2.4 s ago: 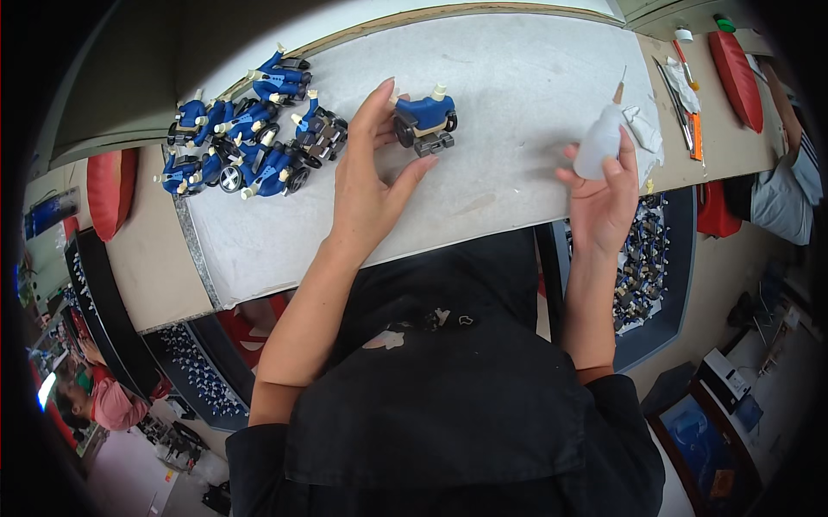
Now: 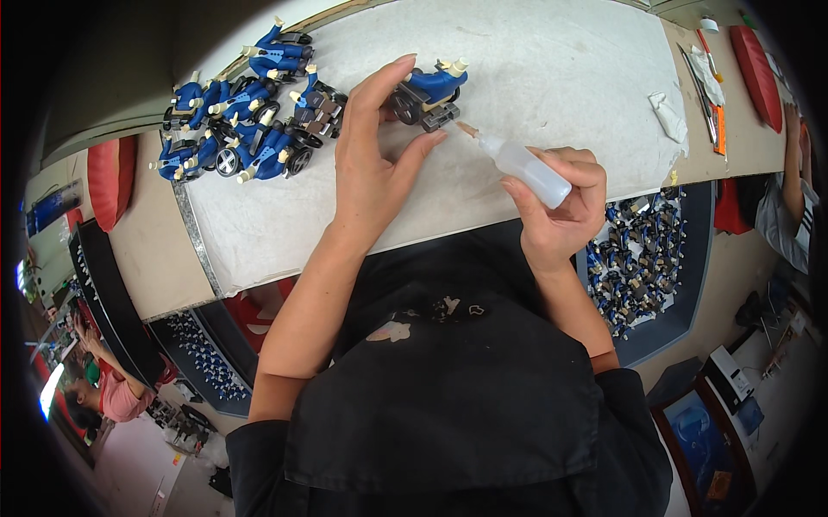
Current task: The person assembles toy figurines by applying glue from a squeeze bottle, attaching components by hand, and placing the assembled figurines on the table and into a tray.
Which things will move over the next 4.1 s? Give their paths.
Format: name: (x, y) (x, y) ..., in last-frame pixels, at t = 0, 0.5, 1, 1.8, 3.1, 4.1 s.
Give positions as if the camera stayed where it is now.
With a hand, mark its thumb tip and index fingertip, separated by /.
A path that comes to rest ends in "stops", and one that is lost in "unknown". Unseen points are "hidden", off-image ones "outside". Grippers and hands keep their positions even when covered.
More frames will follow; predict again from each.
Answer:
translucent glue squeeze bottle: (528, 169) (533, 171) (533, 175) (528, 177) (654, 73) (654, 73)
blue wheelchair figurine: hidden (428, 96) (425, 94) hidden (451, 113) (450, 100)

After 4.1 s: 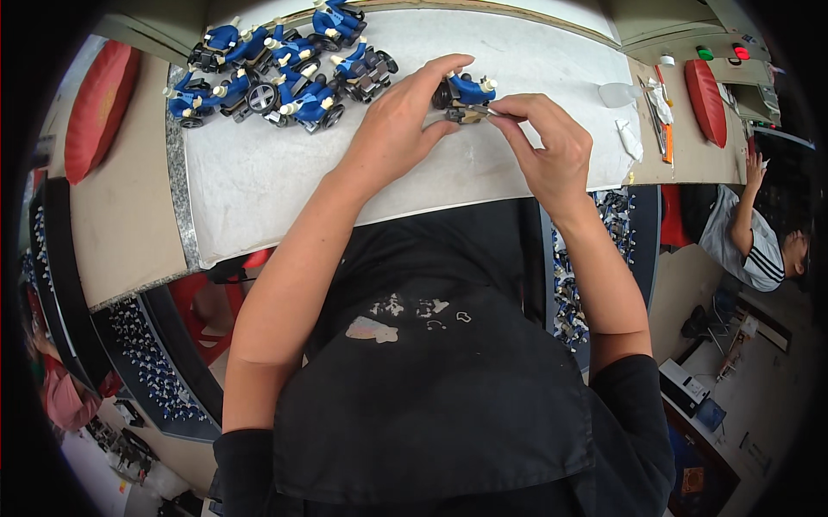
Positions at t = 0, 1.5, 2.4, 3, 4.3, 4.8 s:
blue wheelchair figurine: (467, 96) (453, 89) (505, 174) (505, 183) (491, 351) (479, 310)
gray and tan plastic backrest piece: (481, 114) (461, 106) (497, 161) (511, 178) (497, 353) (480, 311)
left hand: (454, 130)/(465, 62) (462, 115)/(465, 71) (500, 157)/(505, 141) (499, 239)/(489, 137) (446, 391)/(512, 339) (433, 348)/(496, 293)
right hand: (499, 116)/(502, 104) (484, 109)/(480, 102) (498, 193)/(521, 124) (474, 214)/(536, 145) (493, 389)/(499, 343) (482, 348)/(474, 316)

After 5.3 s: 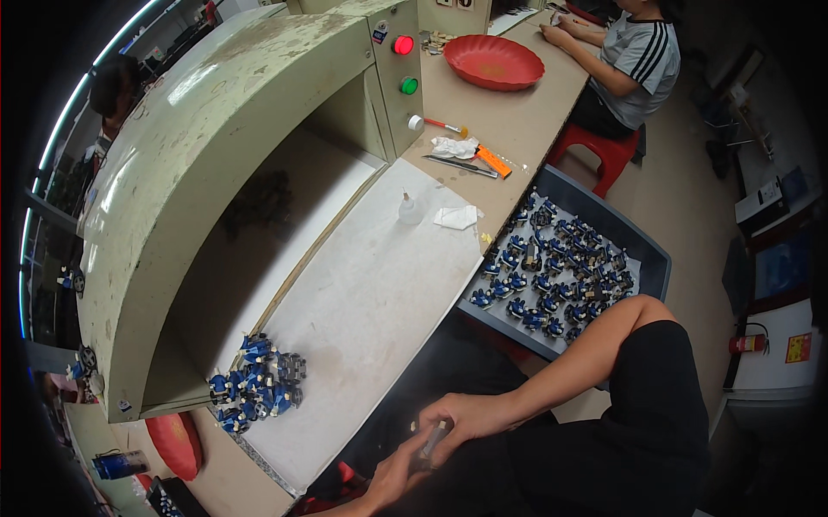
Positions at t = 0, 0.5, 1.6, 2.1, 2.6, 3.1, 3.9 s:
blue wheelchair figurine: (430, 442) (414, 428) (399, 371) (403, 384) (416, 392) (461, 446) hidden
gray and tan plastic backrest piece: (433, 441) (419, 423) (403, 368) (409, 379) (425, 386) (486, 435) hidden
left hand: (428, 475)/(421, 430) (423, 457)/(407, 411) (405, 395)/(392, 357) (415, 414)/(395, 366) (422, 423)/(415, 378) (457, 468)/(472, 435) (292, 410)/(277, 392)
right hand: (433, 463)/(427, 448) (421, 447)/(415, 431) (404, 372)/(391, 357) (409, 396)/(398, 377) (422, 410)/(419, 386) (473, 461)/(470, 428) (645, 270)/(653, 264)

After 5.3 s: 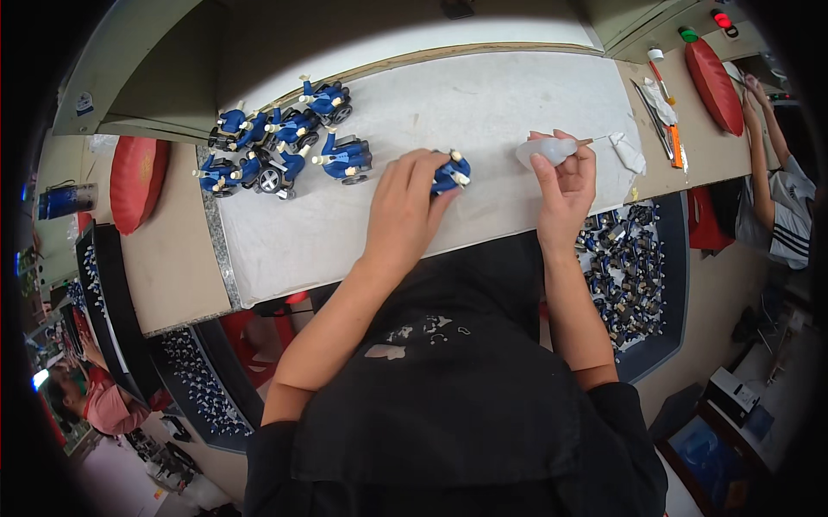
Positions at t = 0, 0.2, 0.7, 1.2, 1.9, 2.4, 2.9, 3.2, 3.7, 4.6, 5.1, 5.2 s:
translucent glue squeeze bottle: (547, 151) (552, 162) (566, 180) (510, 193) (504, 191) (506, 191) (507, 192) (504, 190) (505, 195) (508, 193) (592, 114) (593, 113)
blue wheelchair figurine: (448, 174) (426, 137) (434, 137) (435, 135) (437, 134) (436, 133) (434, 132) (432, 132) (431, 131) (431, 131) (430, 136) (428, 142)
left hand: (453, 198)/(432, 148) (441, 176)/(411, 117) (438, 169)/(414, 114) unknown
right hand: (535, 156)/(557, 138) (540, 171)/(563, 150) (549, 189)/(575, 176) (489, 202)/(516, 181) (483, 200)/(509, 181) (486, 200)/(512, 182) (484, 200)/(512, 182) (482, 198)/(510, 179) (485, 203)/(511, 185) (488, 201)/(515, 182) (585, 119)/(614, 109) (586, 124)/(616, 111)

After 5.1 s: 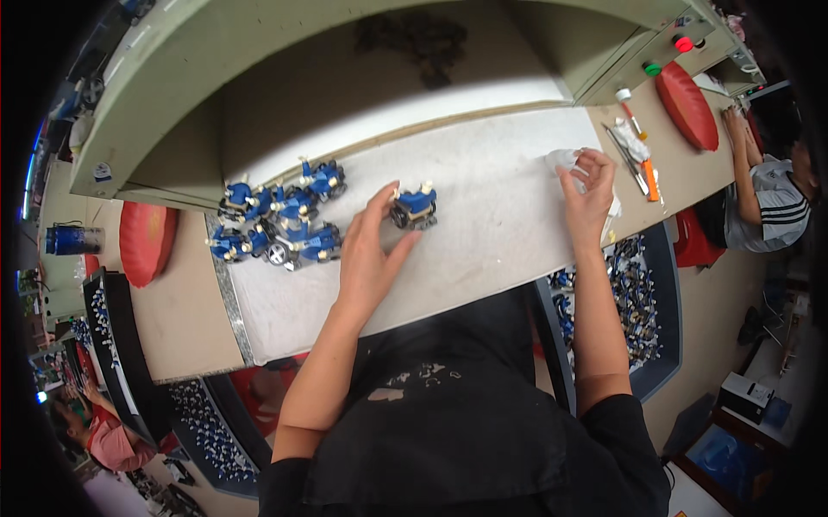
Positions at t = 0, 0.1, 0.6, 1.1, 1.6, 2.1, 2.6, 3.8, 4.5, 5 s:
blue wheelchair figurine: (414, 207) (412, 212) (425, 212) (425, 216) (428, 211) (428, 210) (415, 210) (452, 283) (448, 380) (451, 397)
gray and tan plastic backrest piece: hidden hidden hidden (450, 231) (427, 235) (428, 231) hidden (455, 280) (461, 378) (461, 392)
left hand: (415, 236)/(393, 186) (413, 242)/(396, 191) (418, 241)/(416, 192) (419, 239)/(418, 198) (421, 233)/(421, 199) (426, 231)/(422, 198) (428, 223)/(418, 195) (438, 309)/(435, 244) (437, 417)/(456, 330) (444, 437)/(454, 351)
right hand: (558, 170)/(584, 155) (558, 175)/(586, 158) (436, 70)/(458, 57) (467, 230)/(462, 219) (446, 236)/(434, 231) (451, 230)/(440, 227) (440, 223)/(428, 220) (448, 309)/(456, 255) (450, 398)/(457, 377) (447, 413)/(459, 401)

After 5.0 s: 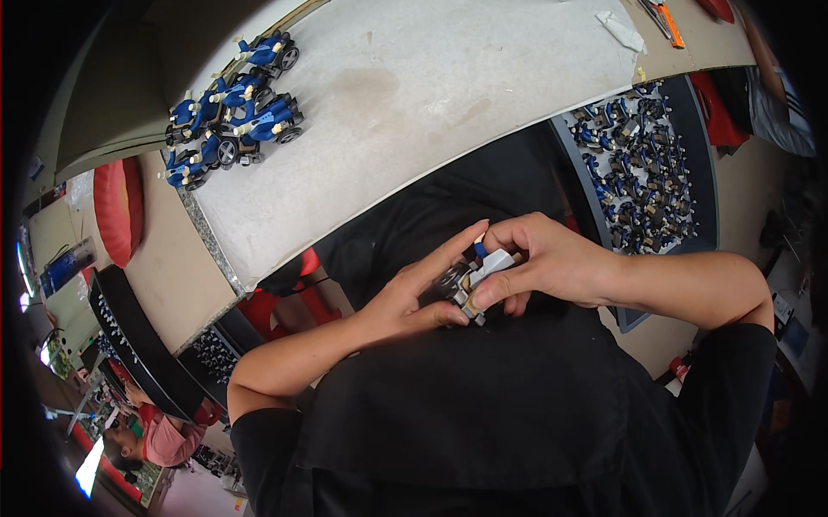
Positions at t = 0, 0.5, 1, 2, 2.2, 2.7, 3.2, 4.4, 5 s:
translucent glue squeeze bottle: outside outside outside outside outside outside (535, 68) (547, 69) (522, 56)
blue wheelchair figurine: (476, 279) (473, 266) (487, 257) hidden hidden hidden hidden hidden hidden
blue wheelchair figurine: (273, 120) (273, 120) (273, 120) (273, 120) (268, 131) (325, 101) (350, 76) (404, 64) (386, 66)
gray and tan plastic backrest piece: (489, 271) (487, 252) (498, 257) hidden hidden hidden hidden hidden hidden
left hand: (474, 336)/(471, 219) (470, 297)/(475, 208) (465, 314)/(503, 199) (268, 145)/(230, 125) (282, 156)/(241, 118) (334, 129)/(322, 109) (372, 114)/(318, 54) (410, 82)/(390, 46) (404, 93)/(349, 36)
right hand: (473, 302)/(488, 284) (471, 272)/(478, 268) (496, 285)/(504, 252) (692, 214)/(702, 211) (644, 86)/(658, 70) (531, 4)/outside (528, 85)/(540, 56) (541, 85)/(561, 63) (504, 69)/(522, 43)

